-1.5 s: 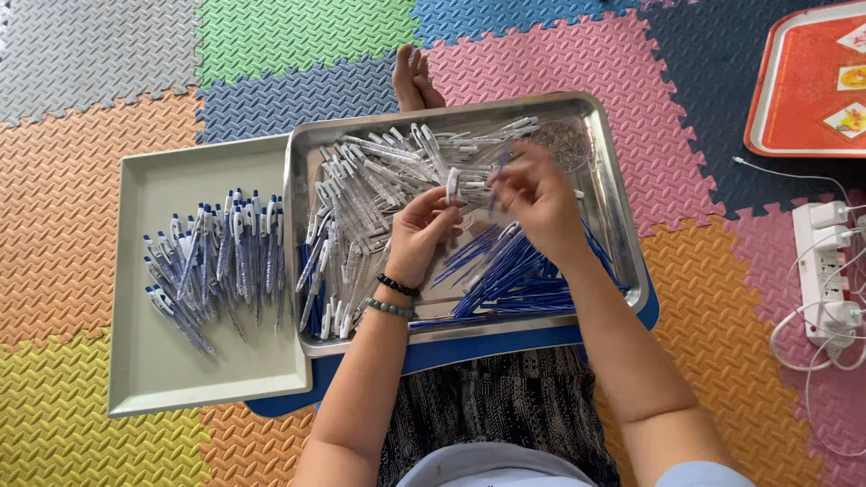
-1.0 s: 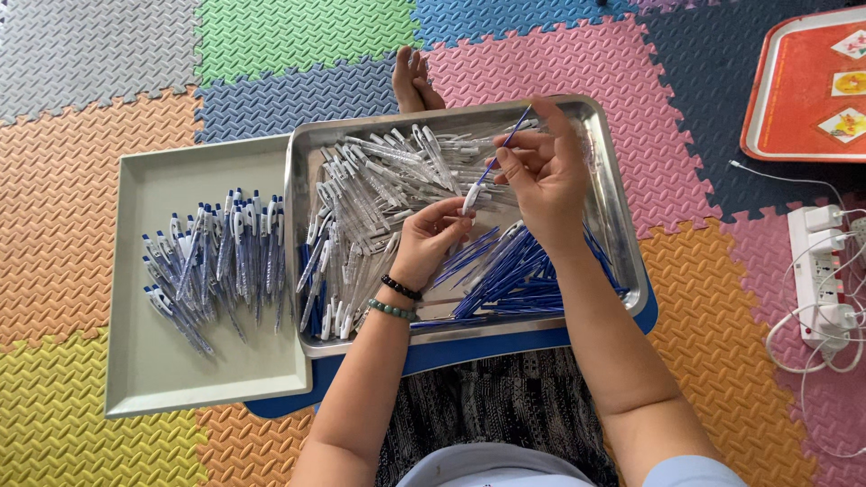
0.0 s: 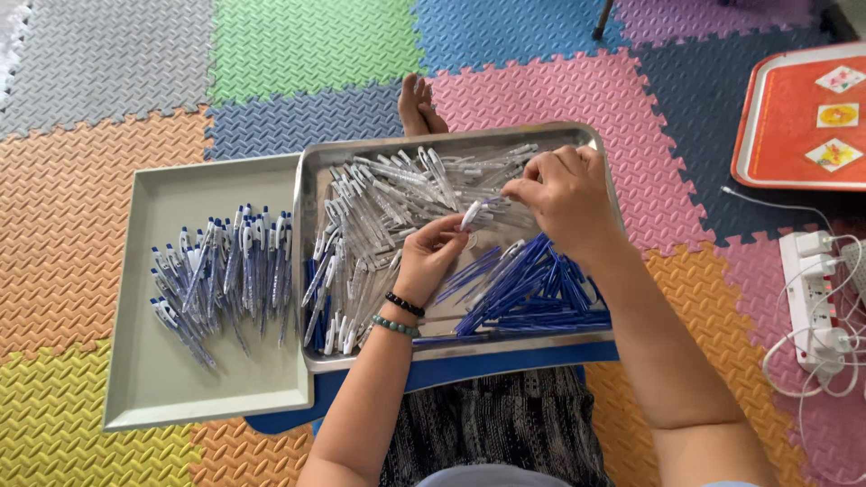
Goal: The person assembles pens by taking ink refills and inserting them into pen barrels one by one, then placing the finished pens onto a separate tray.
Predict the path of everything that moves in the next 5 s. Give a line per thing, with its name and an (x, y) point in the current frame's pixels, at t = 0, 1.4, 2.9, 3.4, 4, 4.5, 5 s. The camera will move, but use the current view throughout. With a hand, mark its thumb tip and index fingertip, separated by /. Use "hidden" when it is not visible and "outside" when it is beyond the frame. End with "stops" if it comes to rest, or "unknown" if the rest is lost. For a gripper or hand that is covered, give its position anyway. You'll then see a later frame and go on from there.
clear pen barrel with white clip: (465, 225) (449, 225) (437, 227) (441, 229) (442, 223) (444, 224) (452, 226)
short blue pen plunger: hidden hidden hidden hidden (464, 215) (468, 208) (480, 199)
left hand: (471, 241)/(467, 219) (455, 231)/(451, 207) (435, 222)/(437, 203) (440, 225)/(442, 204) (457, 227)/(452, 219) (459, 230)/(454, 226) (451, 228)/(454, 216)
right hand: (503, 188)/(517, 187) (563, 153)/(565, 146) (502, 255)/(503, 238) (561, 292)/(568, 284) (462, 199)/(465, 199) (458, 217)/(463, 204) (477, 205)/(484, 194)

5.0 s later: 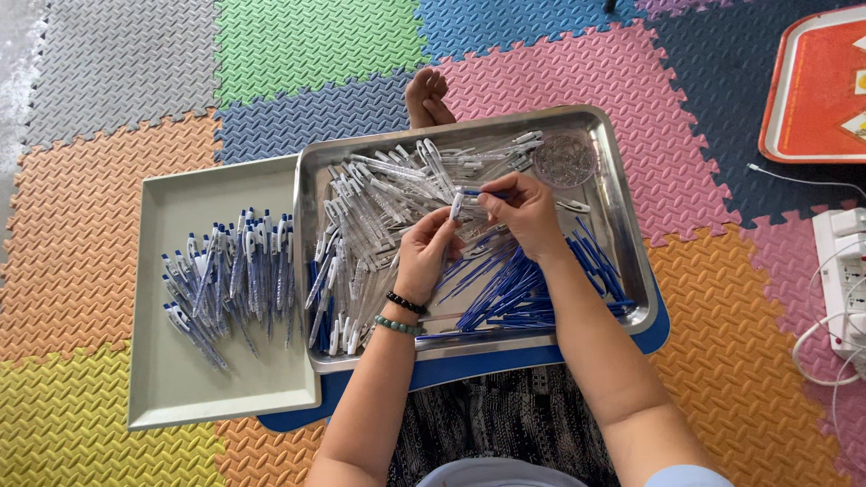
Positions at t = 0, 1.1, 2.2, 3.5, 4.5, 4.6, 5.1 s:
clear pen barrel with white clip: (452, 221) (467, 239) (470, 234) (467, 242) (467, 240) (468, 239) (392, 222)
left hand: (451, 222)/(454, 210) (469, 241)/(472, 214) (469, 240)/(473, 216) (469, 242)/(472, 219) (468, 238)/(470, 217) (468, 239)/(471, 217) (399, 216)/(395, 189)
right hand: (475, 198)/(482, 187) (481, 191)/(491, 157) (484, 188)/(482, 182) (484, 203)/(489, 204) (485, 203)/(482, 199) (484, 202)/(480, 199) (492, 183)/(487, 174)

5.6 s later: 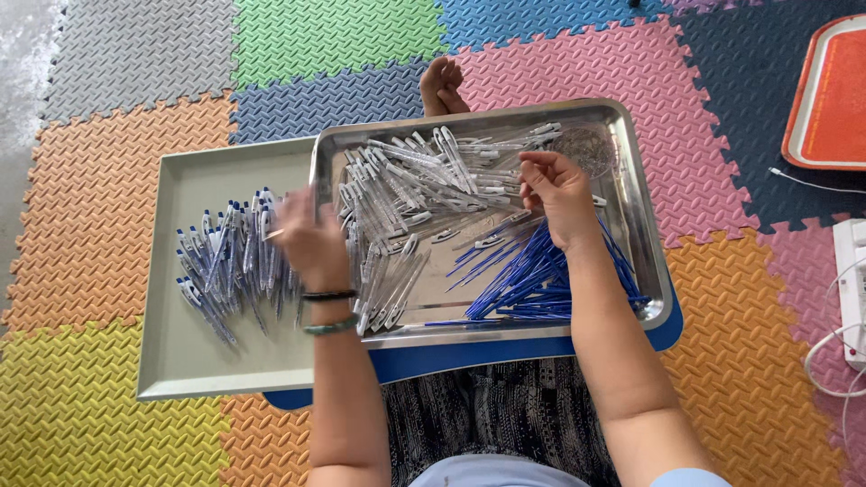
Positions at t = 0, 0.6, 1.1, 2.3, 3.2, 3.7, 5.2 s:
clear pen barrel with white clip: hidden (480, 226) (466, 199) (483, 201) (472, 196) (454, 199) (480, 207)
left hand: (324, 203)/(316, 185) (461, 245)/(461, 235) (465, 203)/(459, 188) (475, 229)/(481, 194) (466, 222)/(470, 187) (456, 213)/(452, 185) (479, 223)/(480, 200)
right hand: (522, 161)/(520, 157) (565, 181)/(569, 179) (581, 157)/(579, 152) (534, 157)/(541, 151) (505, 185)/(511, 184) (498, 239)/(504, 232) (514, 169)/(528, 120)

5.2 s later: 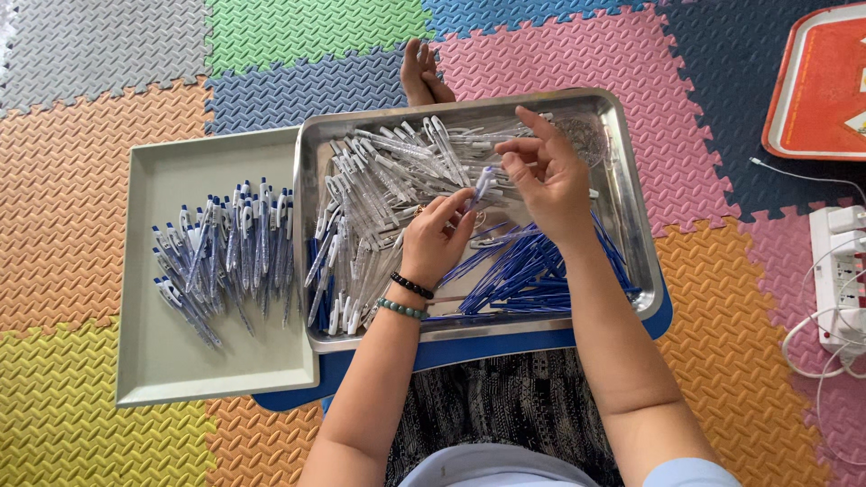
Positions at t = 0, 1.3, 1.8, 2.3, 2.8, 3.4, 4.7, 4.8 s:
clear pen barrel with white clip: (472, 199) (472, 210) (476, 213) (478, 213) (477, 212) (476, 211) (426, 190) (428, 188)
short blue pen plunger: hidden (513, 184) (512, 191) (510, 174) (505, 173) (500, 170) (416, 138) (422, 140)
left hand: (472, 215)/(472, 191) (473, 216)/(480, 198) (476, 221)/(485, 204) (476, 224)/(486, 209) (476, 222)/(483, 203) (475, 222)/(482, 200) (430, 194)/(425, 163) (432, 195)/(426, 166)
right hand: (508, 160)/(522, 109) (524, 179)/(531, 179) (516, 181)/(522, 178) (509, 169)/(515, 156) (503, 167)/(506, 157) (500, 162)/(500, 153) (534, 212)/(524, 203) (530, 210)/(519, 196)

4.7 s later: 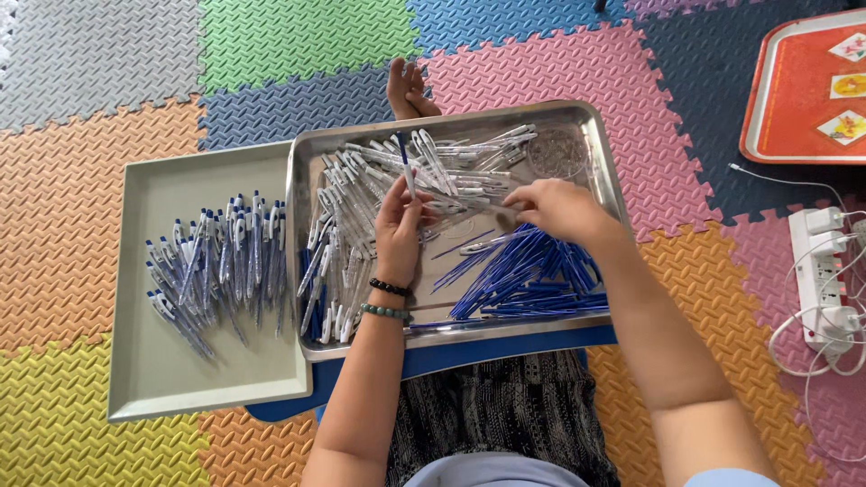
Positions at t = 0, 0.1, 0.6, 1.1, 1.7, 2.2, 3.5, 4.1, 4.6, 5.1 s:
clear pen barrel with white clip: (413, 198) (415, 196) (448, 206) (436, 205) (424, 197) (415, 198) (455, 210) (455, 211) (463, 219) (464, 217)
short blue pen plunger: (402, 147) (409, 149) (466, 164) (450, 160) (429, 151) (413, 147) (478, 171) stops
bunch of blue ink refills: (510, 268) (510, 268) (491, 253) (508, 244) (508, 244) (504, 241) (494, 247) stops
left hand: (417, 201)/(411, 172) (419, 202)/(412, 175) (457, 217)/(455, 191) (447, 215)/(444, 188) (427, 207)/(423, 179) (418, 202)/(409, 178) (456, 217)/(459, 194) (455, 220)/(457, 196) (466, 230)/(468, 201) (471, 229)/(470, 197)
right hand: (519, 217)/(509, 209) (515, 215)/(504, 202) (508, 252)/(508, 233) (560, 226)/(560, 205) (543, 263)/(543, 219) (545, 253)/(532, 245) (475, 164)/(484, 157) (477, 162)/(484, 156) (480, 162)/(488, 158) (471, 160)/(482, 154)

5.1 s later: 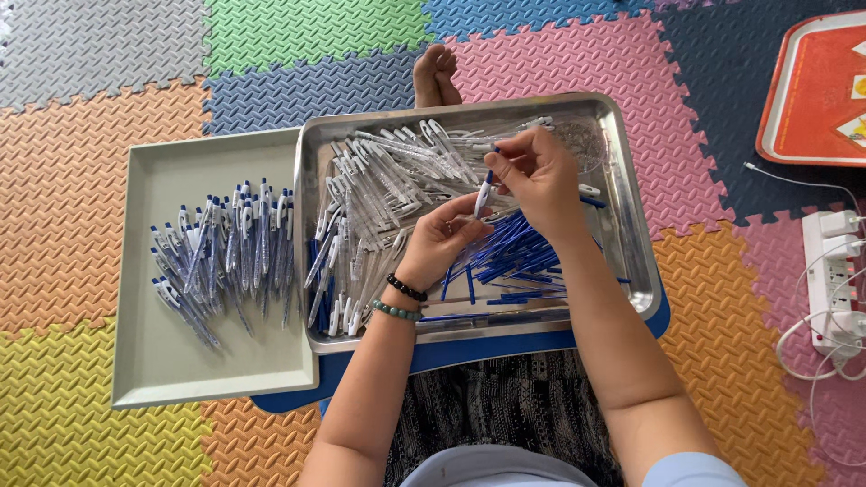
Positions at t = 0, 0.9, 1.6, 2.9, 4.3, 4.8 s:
clear pen barrel with white clip: (478, 212) (471, 207) (467, 202) (457, 204) (429, 187) (279, 197)
short blue pen plunger: (492, 165) (483, 163) (490, 166) (480, 184) (433, 153) hidden
left hand: (485, 225)/(484, 193) (476, 219)/(477, 190) (467, 212)/(471, 188) (453, 213)/(461, 191) (432, 197)/(426, 170) (290, 205)/(278, 171)
right hand: (489, 155)/(500, 149) (482, 156)/(485, 148) (491, 154)/(494, 157) (480, 173)/(484, 182) (548, 230)/(552, 224) (570, 224)/(572, 222)

